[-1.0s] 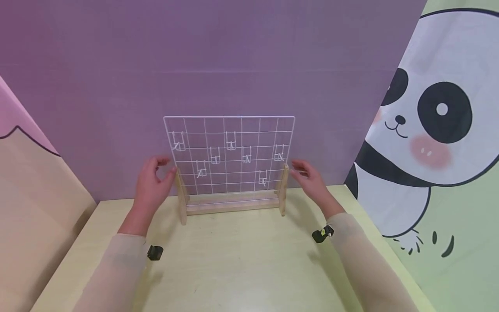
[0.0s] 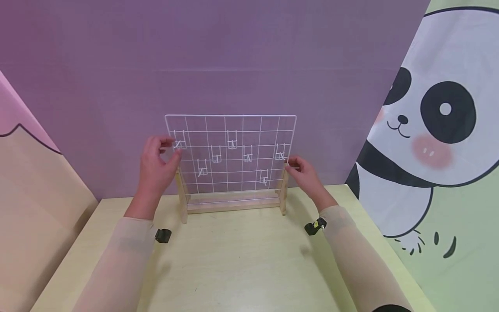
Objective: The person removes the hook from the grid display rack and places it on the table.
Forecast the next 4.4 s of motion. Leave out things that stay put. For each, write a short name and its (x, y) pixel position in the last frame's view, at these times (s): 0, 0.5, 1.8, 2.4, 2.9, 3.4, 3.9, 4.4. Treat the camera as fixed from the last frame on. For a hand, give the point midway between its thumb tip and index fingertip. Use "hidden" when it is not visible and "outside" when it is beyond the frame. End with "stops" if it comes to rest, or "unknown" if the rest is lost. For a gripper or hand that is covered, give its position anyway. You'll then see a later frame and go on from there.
white wire hook: (180, 143) (180, 143) (181, 139) (179, 146) (175, 160) (176, 174) (182, 186) (189, 192)
left hand: (173, 146) (172, 146) (172, 139) (170, 146) (167, 162) (168, 176) (172, 188) (179, 195)

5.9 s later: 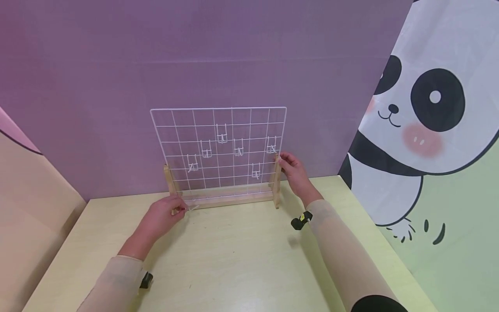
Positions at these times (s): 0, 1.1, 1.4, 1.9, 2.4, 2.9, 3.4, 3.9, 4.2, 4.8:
left hand: (181, 210) (180, 215) (180, 215) (180, 216) (183, 220) (182, 220) (181, 221) (182, 209) (182, 196) (182, 177)

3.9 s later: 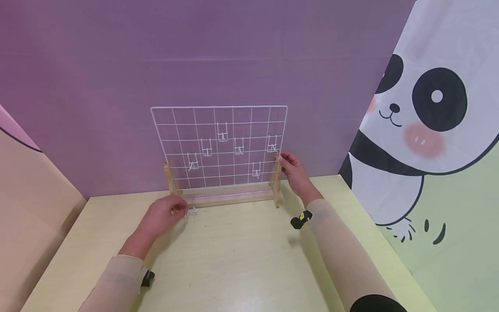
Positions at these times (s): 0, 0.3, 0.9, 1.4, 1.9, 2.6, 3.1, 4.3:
left hand: (182, 208) (182, 194) (183, 176) (186, 169) (188, 169) (188, 169) (186, 163) (183, 171)

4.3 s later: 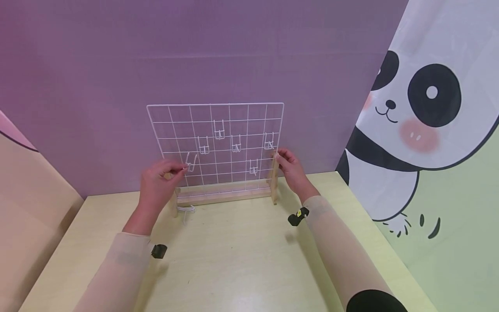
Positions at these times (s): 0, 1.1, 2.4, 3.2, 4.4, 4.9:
white wire hook: (190, 166) (197, 177) (203, 192) (204, 199) (205, 206) (206, 206)
left hand: (180, 169) (186, 182) (192, 195) (193, 200) (193, 207) (196, 208)

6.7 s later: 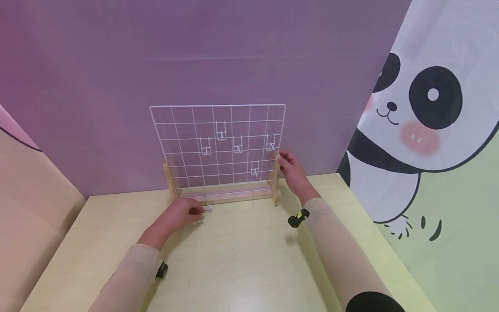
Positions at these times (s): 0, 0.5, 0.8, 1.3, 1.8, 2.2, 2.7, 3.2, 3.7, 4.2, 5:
left hand: (198, 214) (199, 207) (199, 200) (198, 186) (197, 170) (199, 161) (202, 155) (203, 155) (202, 152) (201, 149) (196, 157)

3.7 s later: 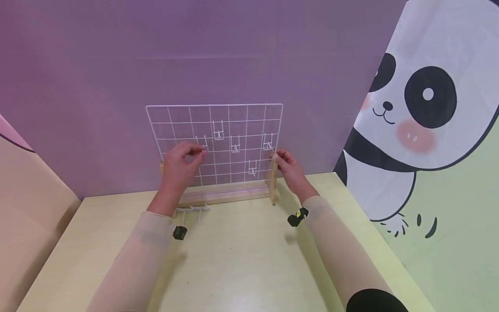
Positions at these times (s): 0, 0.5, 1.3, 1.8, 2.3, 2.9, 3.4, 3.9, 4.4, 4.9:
white wire hook: (202, 147) (203, 146) (203, 155) (206, 161) (211, 169) (215, 177) (218, 182) (221, 188) (222, 193) (223, 200)
left hand: (199, 151) (198, 149) (194, 157) (197, 165) (202, 172) (206, 182) (208, 185) (210, 191) (212, 196) (214, 201)

